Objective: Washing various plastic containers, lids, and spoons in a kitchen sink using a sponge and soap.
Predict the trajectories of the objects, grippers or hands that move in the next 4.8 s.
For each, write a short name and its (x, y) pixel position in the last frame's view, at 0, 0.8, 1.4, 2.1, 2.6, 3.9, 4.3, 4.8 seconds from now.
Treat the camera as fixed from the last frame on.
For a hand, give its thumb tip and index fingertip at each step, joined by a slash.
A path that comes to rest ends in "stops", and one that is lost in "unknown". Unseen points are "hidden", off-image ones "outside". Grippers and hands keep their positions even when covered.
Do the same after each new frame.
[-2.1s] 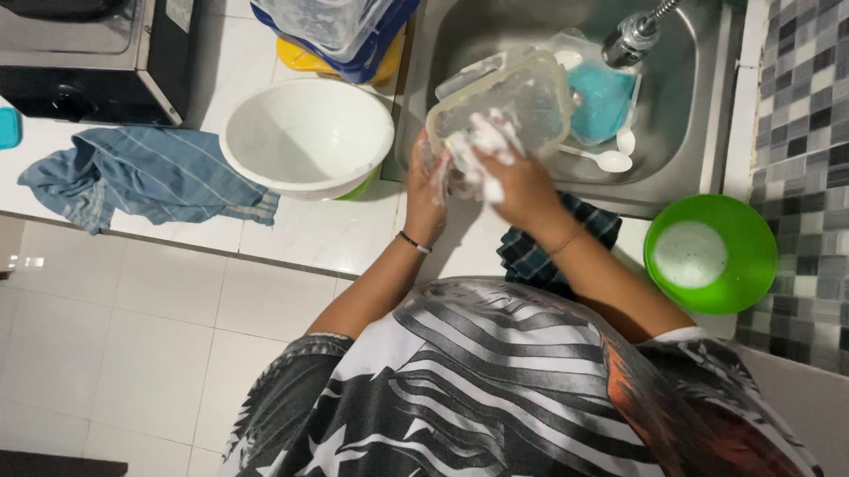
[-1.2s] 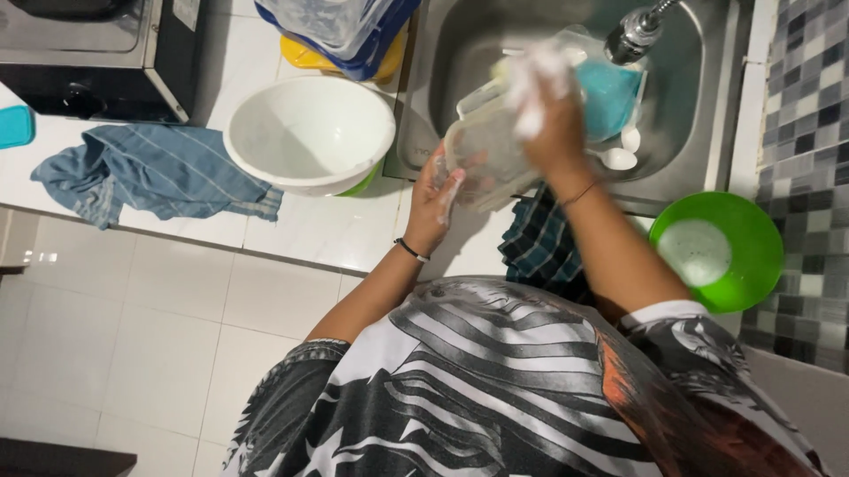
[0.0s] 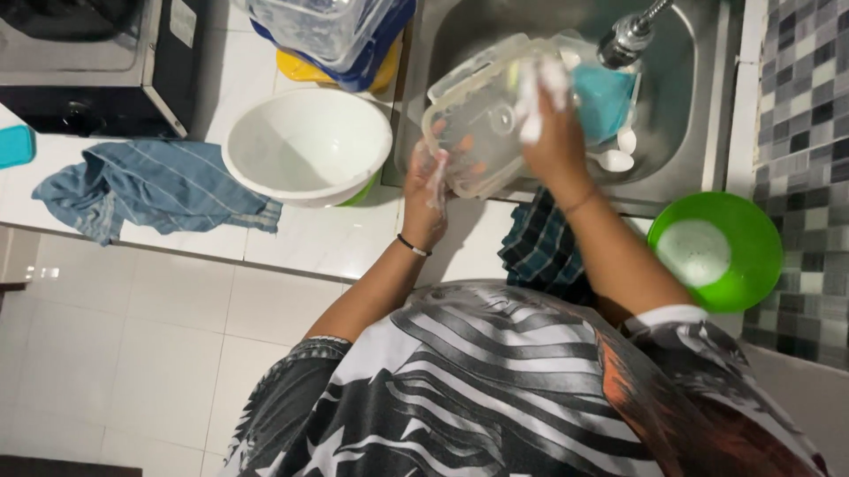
clear rectangular clip-on lid: (495, 117) (498, 126) (500, 118) (509, 137) (481, 128) (482, 152) (457, 100) (273, 169)
soapy yellow-green sponge: (533, 90) (537, 96) (465, 163) (579, 142) (505, 180) (559, 146) (567, 107) (395, 156)
left hand: (444, 153)/(442, 123) (439, 161)/(443, 132) (443, 182)/(432, 146) (440, 179)/(432, 147) (456, 169)/(449, 137) (418, 205)/(434, 152) (260, 166)/(224, 117) (270, 178)/(239, 128)
right hand: (518, 134)/(520, 92) (517, 139)/(525, 108) (471, 184)/(465, 151) (577, 145)/(573, 120) (505, 192)/(501, 175) (568, 135)/(554, 125) (546, 109)/(558, 82) (402, 171)/(384, 144)

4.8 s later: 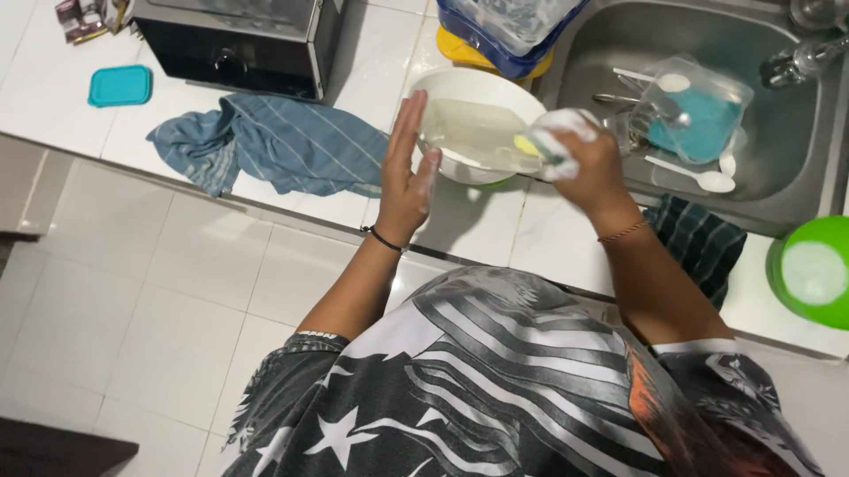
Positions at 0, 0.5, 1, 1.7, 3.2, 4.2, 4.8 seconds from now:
clear rectangular clip-on lid: (480, 135) (486, 141) (494, 145) (534, 134) stops
soapy yellow-green sponge: (547, 144) (556, 159) (580, 163) (754, 172) (776, 121) (690, 155) (679, 151)
clear plastic cup: (631, 125) (631, 125) (631, 125) (631, 125) (684, 108) (648, 141) (660, 152)
left hand: (438, 149)/(423, 97) (449, 158)/(446, 115) (460, 173)/(453, 136) (477, 212)/(477, 192) (652, 134)/(660, 132) (629, 114)/(634, 104) (651, 128)/(659, 117)
right hand: (547, 161)/(540, 131) (518, 183)/(551, 139) (557, 173)/(573, 142) (732, 171)/(757, 158) (753, 133)/(802, 106) (679, 168)/(690, 146) (698, 159)/(696, 144)

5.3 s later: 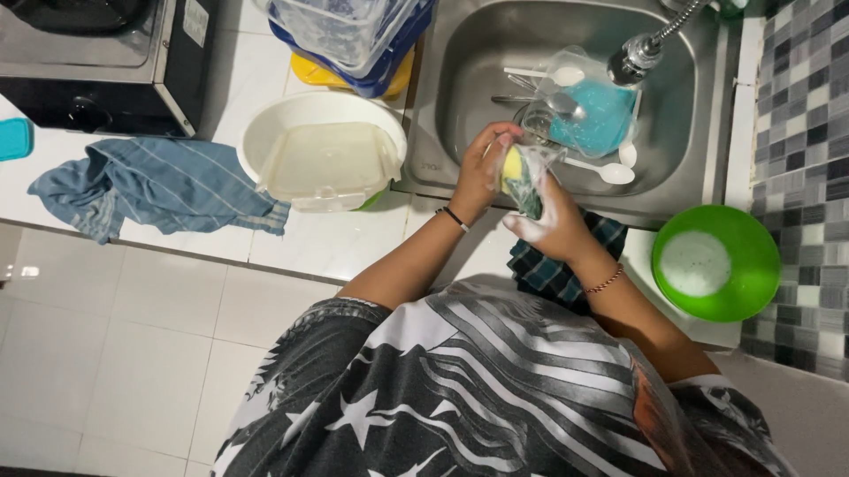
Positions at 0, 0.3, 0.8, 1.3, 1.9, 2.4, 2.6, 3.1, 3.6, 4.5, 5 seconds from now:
soapy yellow-green sponge: (520, 175) (514, 181) (520, 176) (518, 174) (530, 172) (514, 177) (512, 180) (522, 165) (515, 177) (536, 182) (529, 167)
clear plastic cup: (523, 163) (521, 163) (526, 160) (525, 165) (526, 159) (527, 160) (524, 163) (525, 152) (520, 164) (524, 169) (518, 142)
left hand: (507, 138)/(519, 135) (505, 135)/(517, 134) (506, 134)/(522, 140) (502, 135)/(516, 135) (509, 145)/(522, 132) (491, 131)/(514, 138) (491, 132)/(515, 144) (498, 135)/(513, 130) (494, 137)/(518, 154) (541, 179)/(549, 131) (513, 127)/(503, 115)
right hand: (509, 220)/(517, 153) (512, 209)/(514, 168) (519, 190)/(518, 166) (510, 199)/(527, 161) (522, 180)/(529, 160) (519, 208)/(519, 170) (523, 207)/(517, 182) (514, 175)/(522, 150) (511, 200)/(507, 184) (518, 209)/(525, 165) (513, 157)/(539, 144)

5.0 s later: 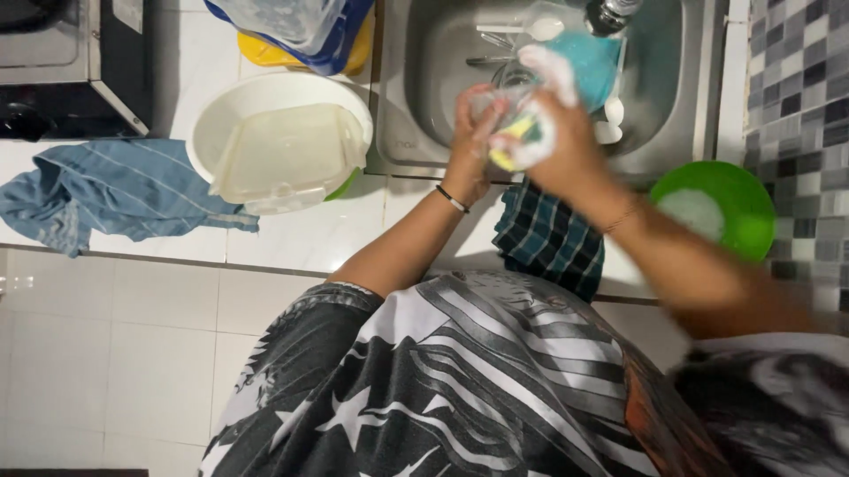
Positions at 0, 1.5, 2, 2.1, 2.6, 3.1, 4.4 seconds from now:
soapy yellow-green sponge: (515, 140) (549, 127) (518, 144) (526, 131) (500, 150) (505, 155) (504, 144)
clear plastic cup: (501, 114) (504, 134) (476, 108) (480, 104) (471, 89) (503, 131) (505, 140)
left hand: (495, 98)/(484, 86) (494, 116)/(506, 103) (461, 88)/(488, 91) (467, 95)/(477, 94) (461, 86)/(480, 83) (501, 147)/(495, 92) (477, 115)/(492, 102)
right hand: (497, 131)/(523, 115) (523, 124)/(557, 103) (514, 160)/(514, 148) (528, 137)/(525, 125) (498, 175)/(483, 154) (495, 175)/(502, 127) (481, 164)/(499, 124)

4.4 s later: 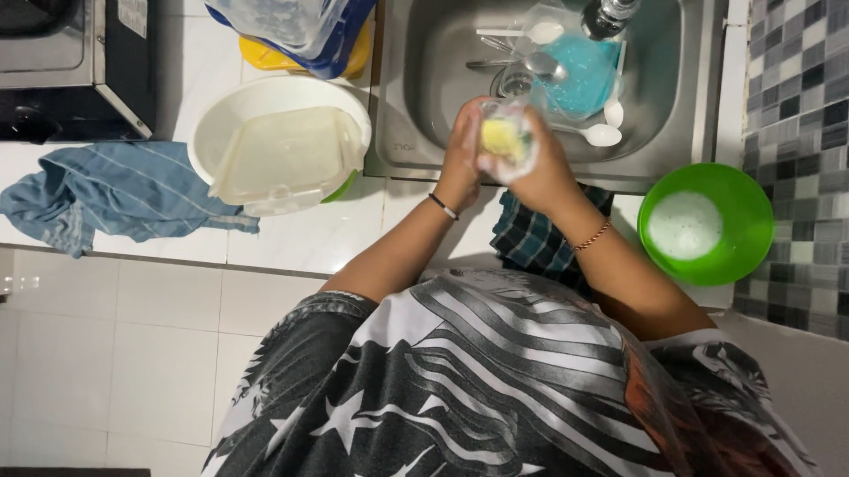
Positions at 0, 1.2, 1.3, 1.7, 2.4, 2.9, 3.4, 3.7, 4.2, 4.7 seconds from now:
soapy yellow-green sponge: (504, 139) (399, 77) (368, 70) (385, 90) (557, 116) (547, 116) (537, 137) (547, 140) (530, 131) (580, 97)
clear plastic cup: (505, 135) (329, 65) (297, 72) (323, 80) stops
clear square plastic container: (565, 62) (565, 62) (565, 62) (565, 62) (565, 62) (564, 45) (529, 46) (522, 89) (546, 112) (553, 141)
left hand: (478, 111)/(492, 98) (451, 131)/(487, 129) (452, 132)/(490, 128) (464, 130)/(495, 130) (502, 68)/(502, 53) (515, 72)/(522, 69) (473, 83)/(475, 81) (475, 120)/(470, 85) (487, 146)/(493, 93) (491, 167)/(500, 112)
right hand: (481, 158)/(500, 119) (391, 95)/(382, 88) (359, 87)/(349, 89) (365, 90)/(349, 67) (557, 113)/(567, 95) (547, 116)/(556, 95) (529, 131)/(546, 115) (544, 131)/(556, 114) (516, 152)/(515, 122) (554, 99)/(567, 81)

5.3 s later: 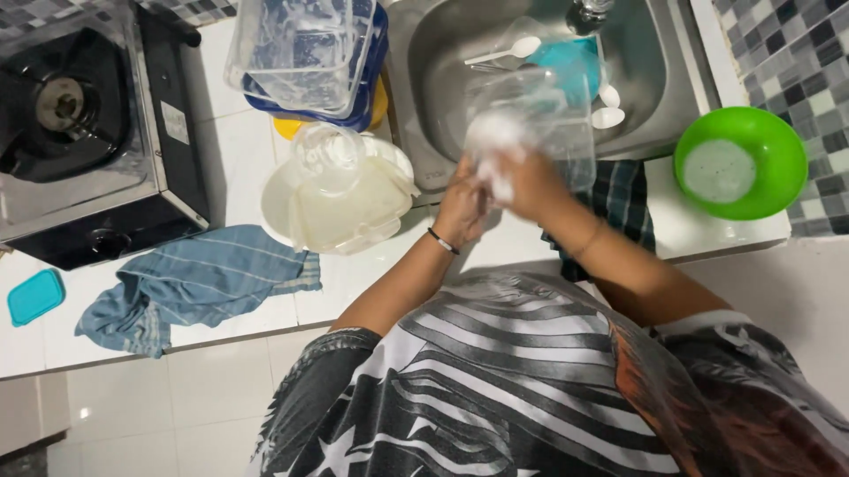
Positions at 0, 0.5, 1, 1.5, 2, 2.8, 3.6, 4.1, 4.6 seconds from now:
soapy yellow-green sponge: (494, 143) (504, 154) (565, 139) (549, 112) (516, 143) (524, 172) (507, 159) (497, 169) (532, 181)
clear square plastic container: (531, 133) (513, 126) (491, 117) (538, 146) (526, 129) (486, 118) (528, 135) (511, 135) (506, 134)
left hand: (494, 178)/(489, 126) (478, 181)/(469, 124) (457, 144)/(452, 116) (503, 172)/(501, 140) (495, 169)/(486, 129) (464, 155)/(447, 123) (482, 157)/(493, 132) (467, 157)/(476, 139) (458, 145)/(468, 123)
right hand: (494, 172)/(492, 147) (506, 178)/(491, 163) (554, 151)/(540, 134) (526, 148)/(529, 103) (510, 164)/(501, 142) (527, 181)/(518, 157) (490, 189)/(500, 147) (499, 193)/(487, 159) (530, 215)/(519, 190)

